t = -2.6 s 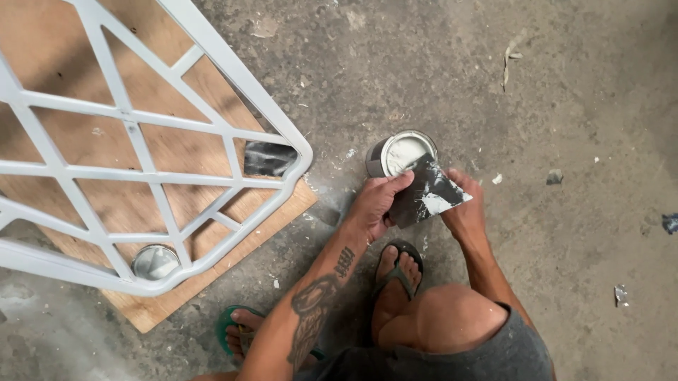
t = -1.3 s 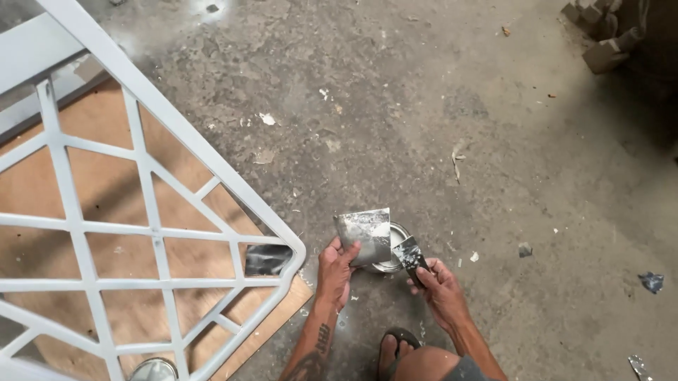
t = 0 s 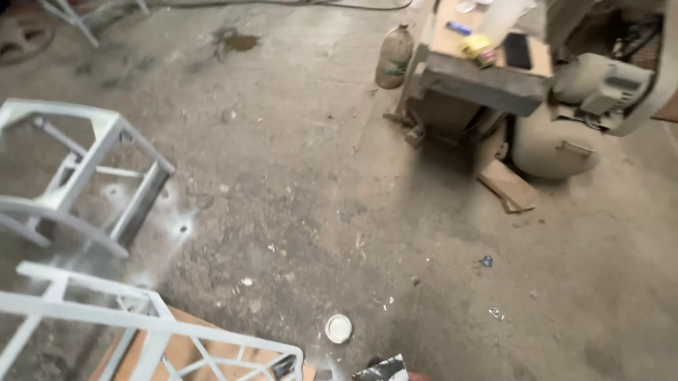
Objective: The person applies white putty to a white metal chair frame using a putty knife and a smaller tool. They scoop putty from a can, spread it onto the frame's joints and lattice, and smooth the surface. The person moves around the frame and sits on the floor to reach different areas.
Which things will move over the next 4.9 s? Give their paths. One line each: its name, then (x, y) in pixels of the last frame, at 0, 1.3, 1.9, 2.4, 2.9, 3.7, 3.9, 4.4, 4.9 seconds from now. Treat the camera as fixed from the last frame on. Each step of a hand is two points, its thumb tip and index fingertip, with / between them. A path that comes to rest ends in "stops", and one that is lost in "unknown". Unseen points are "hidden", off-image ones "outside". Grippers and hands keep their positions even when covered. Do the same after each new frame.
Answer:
wide flat metal scraper plate: hidden (365, 96) (334, 22) outside outside outside outside outside outside

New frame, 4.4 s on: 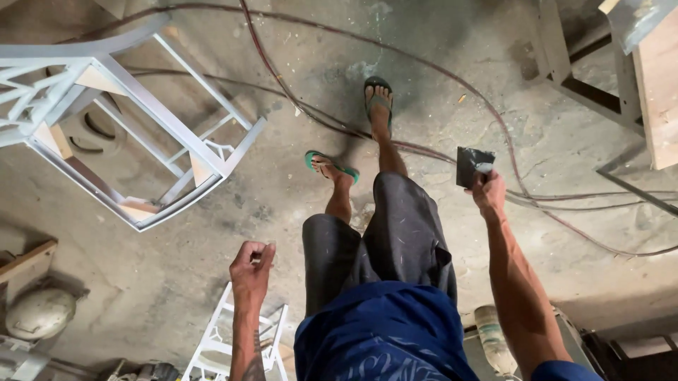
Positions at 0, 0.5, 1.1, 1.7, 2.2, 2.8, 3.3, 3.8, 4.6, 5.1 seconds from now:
wide flat metal scraper plate: (474, 167) (462, 172) (457, 166) (455, 166) (456, 160) (433, 94) (379, 210) (304, 333) (310, 361) outside
small black-handled putty knife: (483, 174) (472, 179) (465, 173) (464, 173) (465, 167) (446, 85) (395, 212) (331, 340) (390, 355) outside
left hand: (271, 248)/(266, 259) (252, 253)/(260, 269) (241, 259)/(249, 250) (242, 264)/(250, 257) (243, 264)/(250, 257) (262, 274)/(270, 290) (312, 243)/(319, 242) (299, 341)/(305, 331) (305, 368)/(309, 358) outside
right hand: (478, 174)/(474, 174) (466, 178)/(465, 180) (461, 173)/(458, 175) (459, 172)/(456, 172) (460, 170)/(456, 171) (437, 97)/(453, 98) (385, 218)/(387, 217) (324, 337)/(331, 341) (386, 363)/(392, 353) outside

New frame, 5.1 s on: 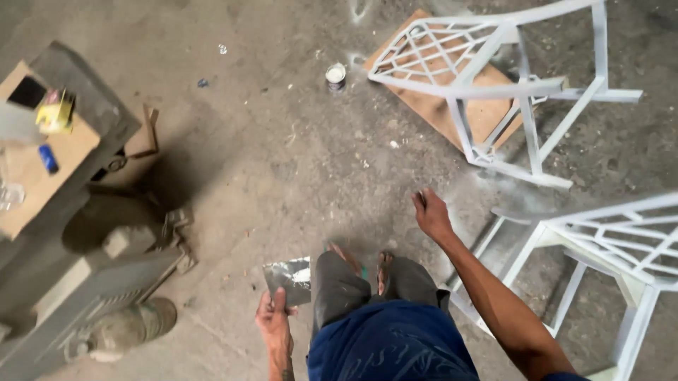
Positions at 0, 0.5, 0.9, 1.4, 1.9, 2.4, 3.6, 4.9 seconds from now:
wide flat metal scraper plate: (288, 280) (305, 324) outside outside outside outside outside outside
small black-handled putty knife: (422, 198) (485, 318) (463, 356) outside outside outside (368, 361) (321, 313)
left hand: (280, 283)/(281, 279) (291, 332)/(292, 327) outside outside outside outside outside outside
right hand: (415, 193)/(425, 202) (470, 312)/(479, 313) (458, 352)/(462, 349) outside outside outside (367, 365)/(368, 365) (318, 314)/(320, 315)

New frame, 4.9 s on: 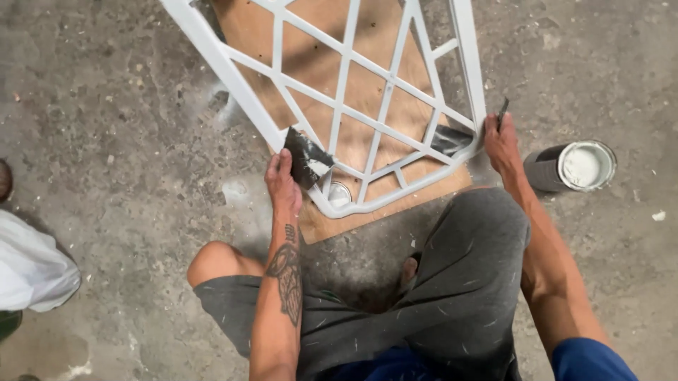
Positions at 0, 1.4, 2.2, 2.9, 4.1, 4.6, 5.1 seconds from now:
wide flat metal scraper plate: (306, 159) (257, 188) (294, 186) (279, 202) (284, 204) (293, 197) (290, 179)
small black-handled putty knife: (502, 114) (598, 234) (602, 250) (603, 165) (576, 163) (627, 149) (664, 157)
left hand: (284, 148)/(287, 151) (234, 191)/(237, 187) (279, 173)/(274, 164) (265, 195)/(255, 186) (266, 194)/(259, 193) (276, 189)/(266, 188) (278, 179)/(275, 173)
right hand: (496, 113)/(492, 123) (587, 221)/(573, 236) (571, 265)/(586, 262) (618, 173)/(605, 169) (589, 155)/(584, 158) (620, 153)/(618, 151) (660, 160)/(677, 174)

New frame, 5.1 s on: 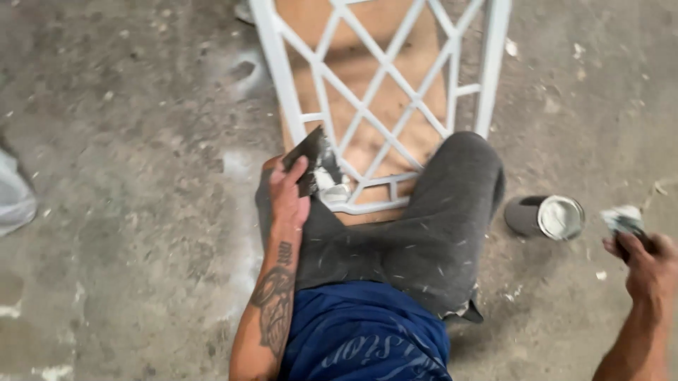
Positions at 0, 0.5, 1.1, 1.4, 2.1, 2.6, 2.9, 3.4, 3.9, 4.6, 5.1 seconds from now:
wide flat metal scraper plate: (314, 162) (334, 162) (353, 142) (349, 148) (282, 143) (283, 165) (296, 163) (289, 157) (268, 188) stops
small black-handled putty knife: (627, 226) (627, 143) (396, 160) (400, 147) (402, 152) (375, 157) (355, 163) (361, 174) (379, 120) stops
left hand: (304, 159)/(299, 153) (319, 156)/(317, 154) (345, 138)/(345, 138) (342, 142)/(339, 138) (275, 138)/(270, 135) (282, 161)/(273, 157) (299, 162)/(291, 158) (293, 161)/(291, 161) (268, 184)/(261, 176) (270, 189)/(262, 181) (263, 188)/(258, 180)
right hand: (623, 227)/(634, 242) (640, 158)/(612, 154) (402, 168)/(383, 157) (410, 161)/(390, 149) (396, 163)/(397, 143) (376, 177)/(369, 157) (353, 181)/(345, 165) (359, 189)/(353, 176) (376, 134)/(371, 118) stops

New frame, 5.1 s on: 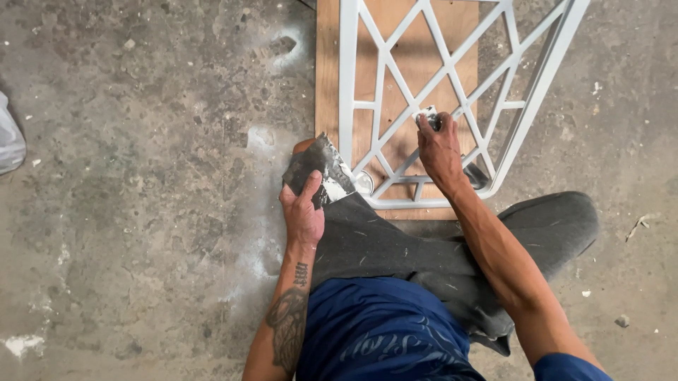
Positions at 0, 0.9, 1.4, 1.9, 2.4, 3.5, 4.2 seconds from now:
wide flat metal scraper plate: (320, 171) (342, 172) (346, 165) (345, 165) (341, 168) stops
small black-handled putty knife: (429, 119) (418, 166) (403, 184) (401, 188) (402, 189) (397, 188) (395, 184)
left hand: (317, 170)/(309, 161) (342, 167)/(331, 157) (339, 160)/(333, 152) (340, 160)/(331, 151) (344, 165)/(335, 157) (347, 172)/(336, 160) (342, 172)/(334, 157)
right hand: (421, 131)/(420, 116) (411, 176)/(416, 160) (401, 195)/(401, 182) (401, 199)/(400, 184) (400, 198)/(400, 182) (393, 195)/(396, 186) (396, 191)/(396, 179)

